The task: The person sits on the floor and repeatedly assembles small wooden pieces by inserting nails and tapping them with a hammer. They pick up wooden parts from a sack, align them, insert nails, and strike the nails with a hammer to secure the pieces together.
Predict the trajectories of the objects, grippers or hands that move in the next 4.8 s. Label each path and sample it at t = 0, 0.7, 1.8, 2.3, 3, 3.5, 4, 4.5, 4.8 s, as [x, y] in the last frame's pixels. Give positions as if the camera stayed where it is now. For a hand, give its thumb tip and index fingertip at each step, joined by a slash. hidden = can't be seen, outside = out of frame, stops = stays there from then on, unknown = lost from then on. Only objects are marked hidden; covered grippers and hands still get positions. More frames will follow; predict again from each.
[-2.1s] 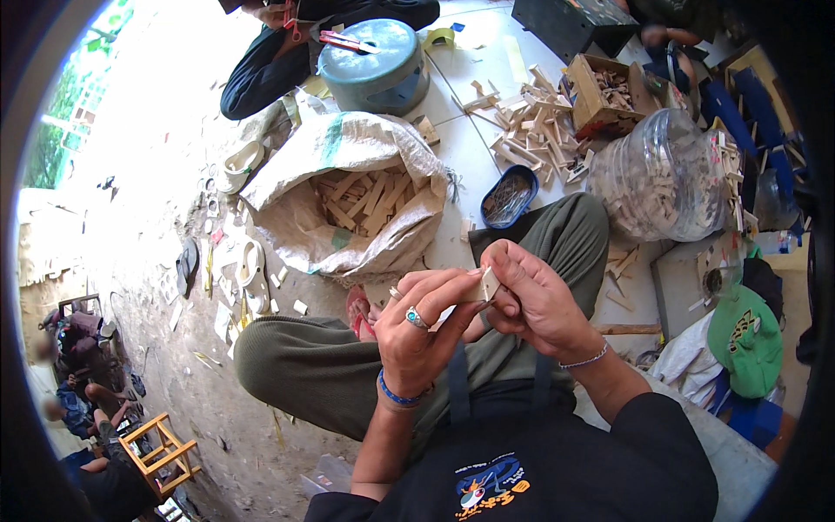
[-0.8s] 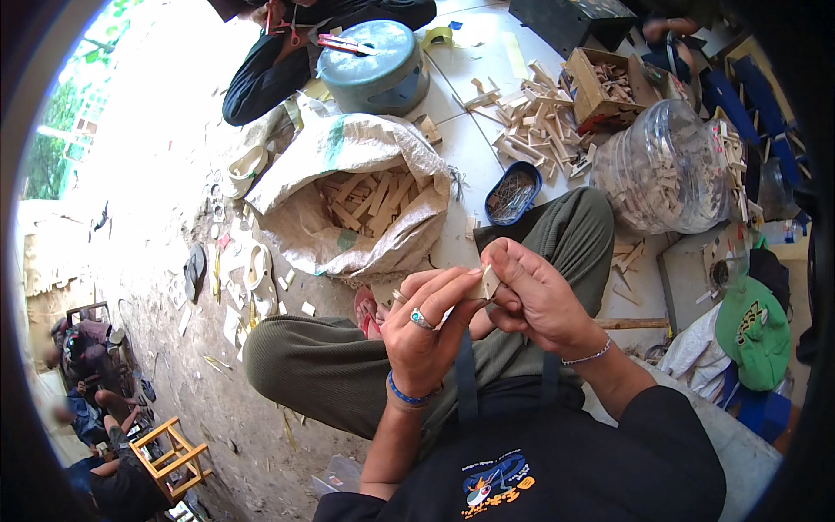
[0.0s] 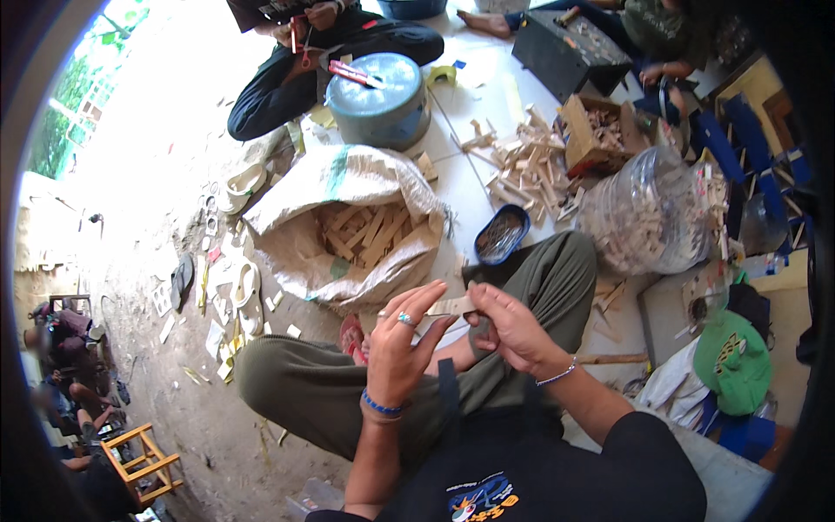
small pale wooden block: [465, 304] [457, 266] hidden hidden hidden [445, 268] [459, 283] [462, 300] [466, 293]
thin wooden strip: [445, 308] hidden hidden [438, 305] [423, 306] [416, 297] hidden hidden hidden
left hand: [450, 322]/[445, 287] [484, 349]/[474, 315] [445, 292]/[438, 280] [420, 279]/[422, 274] [415, 280]/[411, 275] [432, 281]/[425, 281] [450, 283]/[445, 279] [426, 278]/[429, 282] [457, 291]/[460, 287]
right hand: [478, 285]/[470, 298] [453, 245]/[445, 241] [441, 300]/[446, 281] [499, 237]/[497, 227] [474, 247]/[468, 242] [450, 273]/[452, 266] [463, 287]/[466, 281] [469, 304]/[469, 300] [477, 296]/[473, 290]

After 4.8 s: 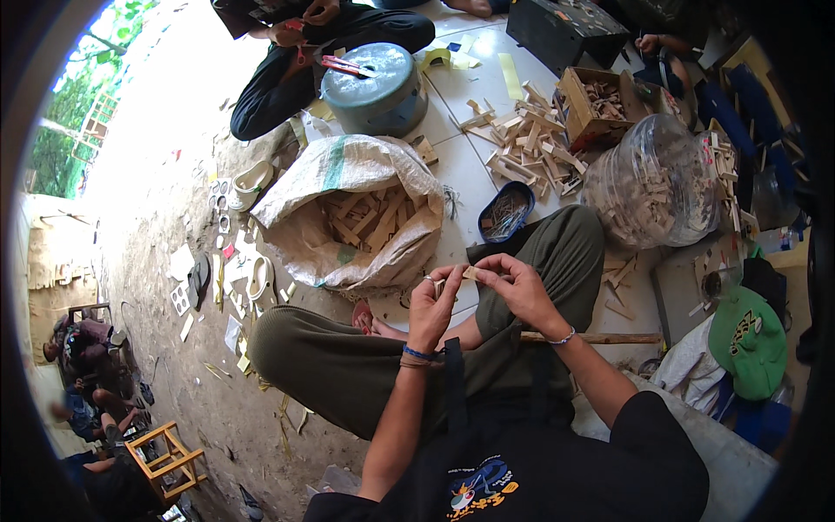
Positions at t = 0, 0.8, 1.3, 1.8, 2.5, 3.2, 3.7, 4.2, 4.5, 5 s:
small pale wooden block: [470, 273] [473, 262] [479, 252] [469, 263] stops
thin wooden strip: hidden [434, 285] [454, 265] [457, 272] hidden hidden hidden hidden hidden hidden
left hand: [460, 271]/[463, 267] [435, 261]/[436, 245] [458, 265]/[449, 250] [466, 273]/[449, 250] [470, 269]/[462, 253] [471, 268]/[464, 255] [474, 268]/[465, 256] [474, 269]/[465, 257] [475, 270]/[465, 253] [468, 268]/[463, 258]
right hand: [481, 275]/[477, 270] [480, 268]/[474, 259] [488, 253]/[483, 250] [477, 259]/[474, 258] [478, 260]/[476, 259] [478, 261]/[476, 259] [480, 260]/[477, 259] [481, 260]/[477, 258] [479, 259]/[477, 257] [474, 262]/[473, 259]

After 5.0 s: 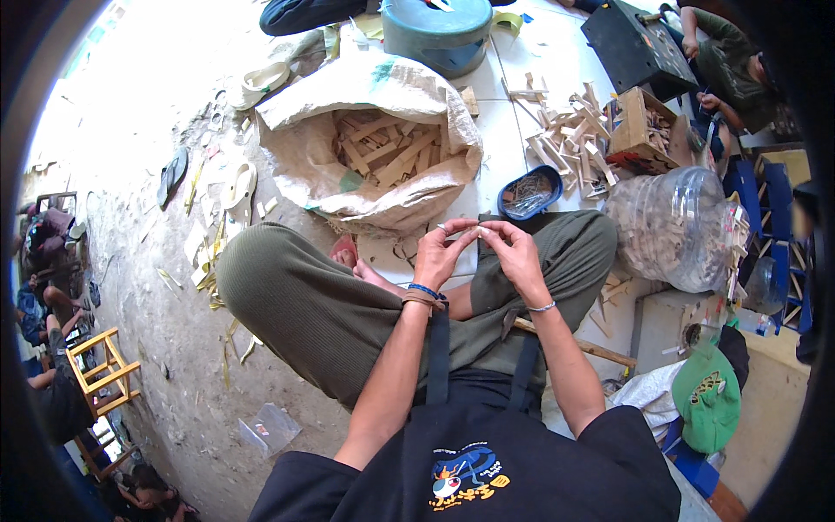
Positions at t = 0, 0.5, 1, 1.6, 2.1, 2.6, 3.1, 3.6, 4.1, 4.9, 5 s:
small pale wooden block: [479, 231] [489, 236] [492, 235] [496, 235] [495, 235] [494, 234] [494, 235] hidden hidden hidden hidden
small metal nail: hidden hidden hidden [544, 185] [546, 185] [549, 182] [498, 220] hidden hidden hidden hidden
right hand: [484, 230]/[482, 227] [539, 191]/[536, 187] [540, 193]/[540, 181] [549, 184]/[549, 174] [547, 184]/[546, 179] [551, 180]/[554, 178] [504, 217]/[503, 208] [491, 231]/[491, 224] [492, 231]/[492, 223] [495, 234]/[485, 222] [496, 235]/[485, 222]

